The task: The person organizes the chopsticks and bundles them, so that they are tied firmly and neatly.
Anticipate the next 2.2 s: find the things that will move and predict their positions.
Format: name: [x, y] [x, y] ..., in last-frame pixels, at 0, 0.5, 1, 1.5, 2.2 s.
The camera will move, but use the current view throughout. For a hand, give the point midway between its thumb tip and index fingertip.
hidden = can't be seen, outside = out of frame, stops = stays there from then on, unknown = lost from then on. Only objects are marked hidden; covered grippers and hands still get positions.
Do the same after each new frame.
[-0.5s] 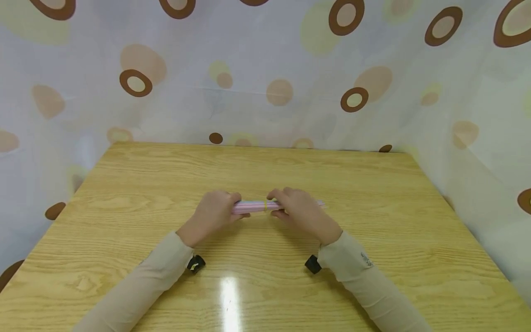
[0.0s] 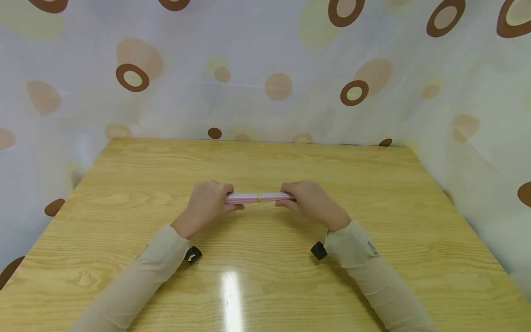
left hand: [243, 204] [238, 206] [238, 205] [235, 203] [229, 197]
right hand: [286, 201] [290, 203] [297, 203] [298, 205] [311, 195]

